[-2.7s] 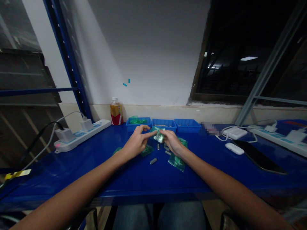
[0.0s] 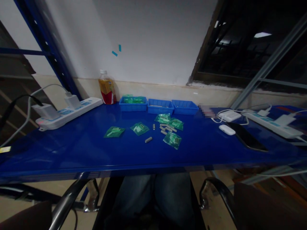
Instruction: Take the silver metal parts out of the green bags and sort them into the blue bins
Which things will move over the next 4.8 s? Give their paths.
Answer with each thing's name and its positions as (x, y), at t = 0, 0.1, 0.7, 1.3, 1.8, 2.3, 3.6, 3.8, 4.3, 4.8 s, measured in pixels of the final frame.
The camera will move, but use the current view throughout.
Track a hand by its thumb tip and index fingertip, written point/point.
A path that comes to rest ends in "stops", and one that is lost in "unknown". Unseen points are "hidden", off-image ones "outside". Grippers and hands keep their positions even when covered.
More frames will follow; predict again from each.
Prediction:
green plastic bag: (114, 132) (114, 132) (114, 132) (114, 132) (117, 121) (157, 105) (143, 99) (135, 87) (129, 79) (131, 96)

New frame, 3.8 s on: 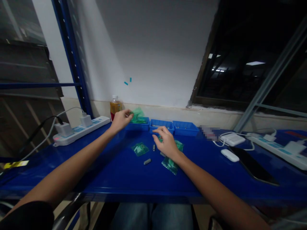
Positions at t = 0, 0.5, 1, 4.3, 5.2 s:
green plastic bag: (137, 114) (133, 105) (133, 118) hidden hidden
green plastic bag: (140, 149) (140, 149) (140, 149) (148, 138) (153, 132)
left hand: (133, 115)/(133, 115) (130, 107)/(129, 105) (128, 118)/(131, 117) unknown
right hand: (154, 136)/(151, 132) (152, 137)/(150, 136) (151, 138)/(150, 136) (151, 140)/(152, 140) (158, 134)/(155, 135)

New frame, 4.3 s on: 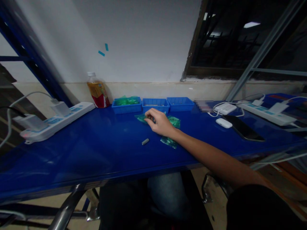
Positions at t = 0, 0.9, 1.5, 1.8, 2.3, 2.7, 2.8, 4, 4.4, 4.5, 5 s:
green plastic bag: (142, 119) (148, 111) (144, 110) (150, 113) (142, 107) (131, 95) (132, 89) hidden hidden hidden hidden
right hand: (147, 120)/(148, 120) (153, 113)/(150, 114) (152, 113)/(148, 115) (152, 106)/(150, 113) (149, 116)/(142, 115) (149, 115)/(146, 114) (149, 116)/(146, 115) (153, 112)/(152, 113) stops

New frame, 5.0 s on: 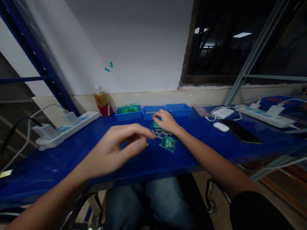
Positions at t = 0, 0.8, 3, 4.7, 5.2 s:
silver metal cylinder: (151, 129) (147, 124) hidden hidden hidden
left hand: (148, 134)/(150, 132) (146, 122)/(146, 123) (153, 132)/(155, 125) unknown
right hand: (154, 118)/(153, 119) (150, 125)/(148, 123) unknown

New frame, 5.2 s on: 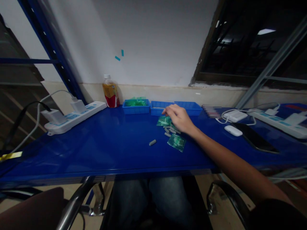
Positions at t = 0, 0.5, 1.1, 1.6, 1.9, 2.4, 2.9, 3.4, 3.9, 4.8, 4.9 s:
green plastic bag: (164, 121) (164, 121) (164, 121) (164, 121) (164, 121) (164, 121) (164, 121) (159, 121) (157, 116) (156, 114) (156, 112)
silver metal cylinder: (153, 142) (154, 129) (155, 117) (156, 118) (156, 118) (170, 108) hidden hidden hidden hidden hidden
right hand: (167, 108)/(164, 116) (161, 117)/(163, 120) (154, 120)/(152, 118) (157, 118)/(158, 123) (156, 121)/(155, 117) (171, 108)/(172, 110) (162, 116)/(163, 114) (161, 122)/(157, 112) (157, 123)/(154, 120) (161, 116)/(155, 114) (160, 114)/(156, 115)

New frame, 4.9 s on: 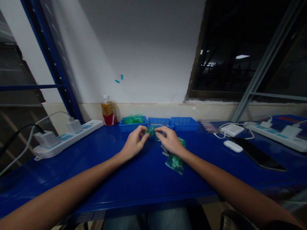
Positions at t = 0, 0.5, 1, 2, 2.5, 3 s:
green plastic bag: (151, 132) (148, 132) (158, 138) (159, 136) (159, 136) (155, 135)
left hand: (149, 134)/(149, 133) (146, 128)/(151, 136) (150, 142)/(153, 143) (154, 132)/(160, 145) (159, 144)/(158, 143) (153, 141)/(155, 140)
right hand: (157, 132)/(153, 132) (156, 135)/(150, 134) (155, 130)/(154, 138) (162, 130)/(158, 130) (148, 150)/(147, 148) (155, 130)/(157, 138)

